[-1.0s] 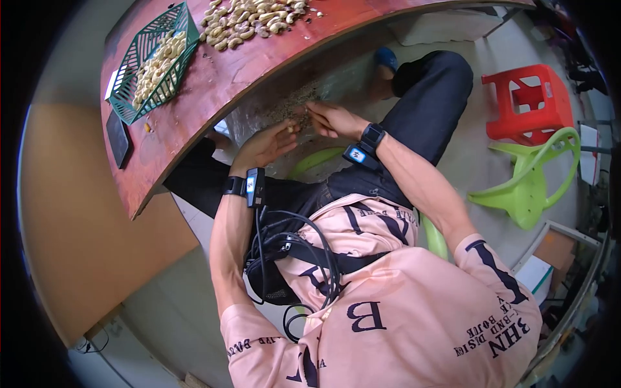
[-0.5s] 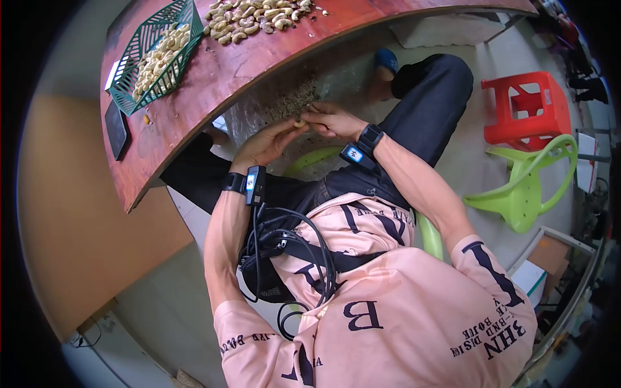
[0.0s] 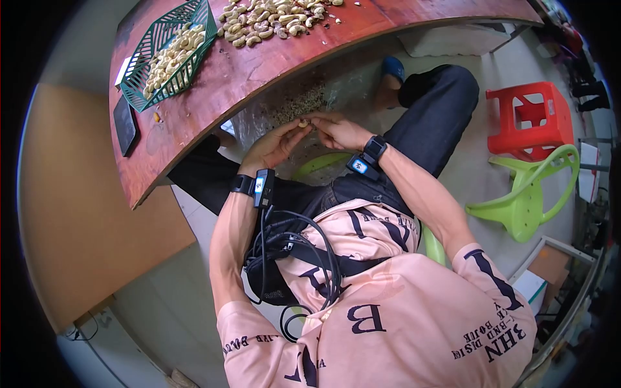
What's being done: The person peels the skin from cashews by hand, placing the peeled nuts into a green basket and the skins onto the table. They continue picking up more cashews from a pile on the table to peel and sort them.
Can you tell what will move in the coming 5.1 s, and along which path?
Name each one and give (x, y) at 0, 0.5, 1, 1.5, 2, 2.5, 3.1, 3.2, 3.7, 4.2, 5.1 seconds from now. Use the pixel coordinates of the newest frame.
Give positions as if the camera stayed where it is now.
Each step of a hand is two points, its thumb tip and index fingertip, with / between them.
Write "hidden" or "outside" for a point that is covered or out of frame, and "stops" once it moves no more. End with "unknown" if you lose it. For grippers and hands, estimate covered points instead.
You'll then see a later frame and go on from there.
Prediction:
pale cashew nut: (304, 122) (305, 121) (305, 127) (307, 134) (307, 132) (308, 137) (308, 138) (309, 138) (309, 130) (305, 126) (296, 126)
left hand: (294, 121)/(303, 120) (294, 120)/(301, 120) (298, 127)/(304, 125) (299, 133)/(304, 132) (299, 133)/(303, 132) (302, 135)/(305, 136) (301, 136)/(305, 137) (302, 136)/(306, 137) (302, 130)/(308, 128) (297, 122)/(304, 119) (287, 121)/(294, 121)
right hand: (315, 119)/(303, 121) (317, 120)/(303, 118) (315, 124)/(300, 122) (315, 131)/(304, 133) (314, 129)/(313, 143) (315, 132)/(320, 147) (314, 132)/(324, 150) (314, 134)/(322, 150) (319, 117)/(320, 136) (331, 102)/(324, 119) (318, 119)/(307, 129)

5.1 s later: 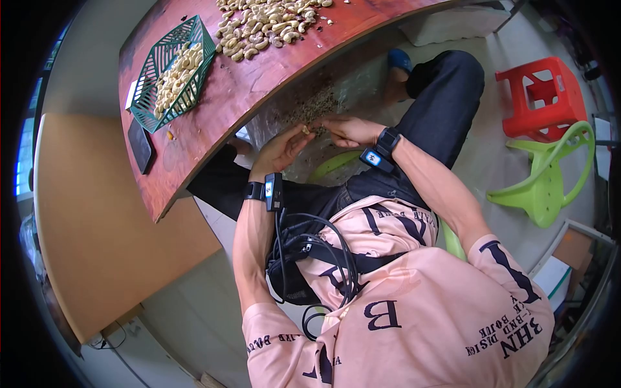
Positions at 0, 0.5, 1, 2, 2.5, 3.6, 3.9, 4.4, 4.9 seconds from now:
pale cashew nut: (306, 129) (315, 137) (317, 143) (319, 148) (317, 145) (318, 146) (316, 143) (320, 148) (317, 144)
left hand: (296, 126)/(304, 124) (309, 132)/(315, 133) (315, 135)/(320, 137) (319, 140)/(324, 142) (315, 136)/(321, 141) (316, 137)/(322, 141) (313, 134)/(319, 137) (317, 140)/(324, 143) (314, 134)/(320, 138)
right hand: (325, 121)/(317, 131) (321, 139)/(324, 150) (323, 146)/(336, 159) (324, 151)/(341, 164) (324, 148)/(333, 157) (323, 148)/(338, 163) (320, 142)/(327, 154) (323, 148)/(333, 164) (319, 142)/(323, 152)

